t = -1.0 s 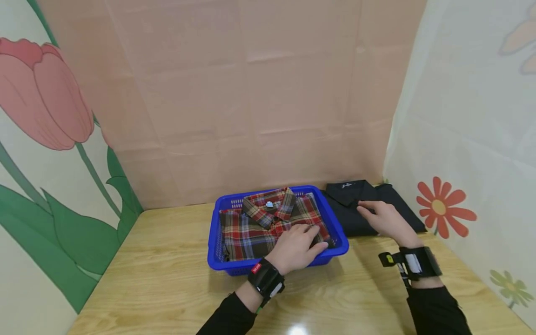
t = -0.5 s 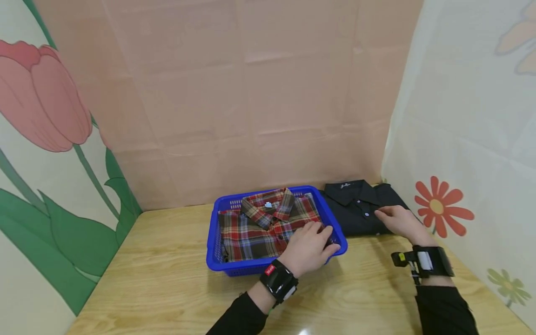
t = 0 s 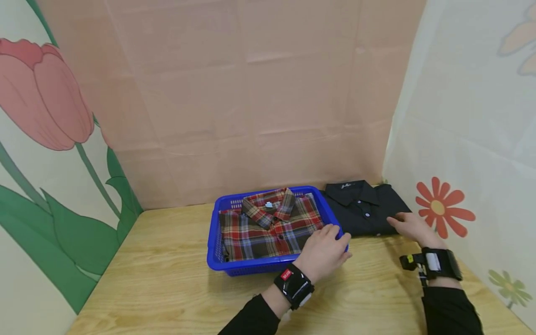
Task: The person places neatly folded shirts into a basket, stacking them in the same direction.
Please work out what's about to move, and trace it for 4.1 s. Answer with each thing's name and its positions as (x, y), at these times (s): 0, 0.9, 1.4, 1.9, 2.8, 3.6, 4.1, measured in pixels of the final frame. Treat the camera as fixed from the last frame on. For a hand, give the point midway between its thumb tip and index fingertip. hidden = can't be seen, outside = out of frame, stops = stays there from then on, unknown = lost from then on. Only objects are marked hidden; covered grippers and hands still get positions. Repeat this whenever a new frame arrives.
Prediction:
left hand: (364, 245) (391, 266) (386, 261) (376, 249) (369, 242) (368, 239) (371, 245)
right hand: (407, 218) (418, 222) unknown

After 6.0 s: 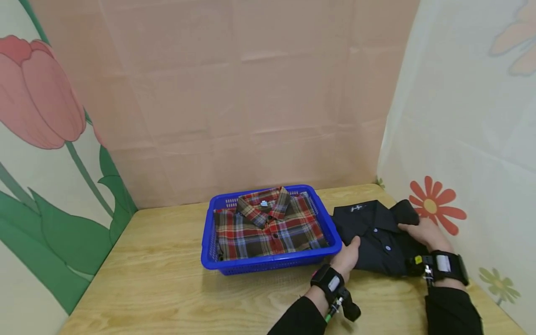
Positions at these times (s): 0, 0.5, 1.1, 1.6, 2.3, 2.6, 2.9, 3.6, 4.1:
folded black collared shirt: (381, 237) (381, 237) (386, 228) (384, 214) (377, 206) (372, 205) (365, 204) (345, 205) (340, 202)
left hand: (362, 237) (363, 241) (381, 230) (379, 216) (369, 205) (364, 205) (354, 203) (325, 202) (317, 202)

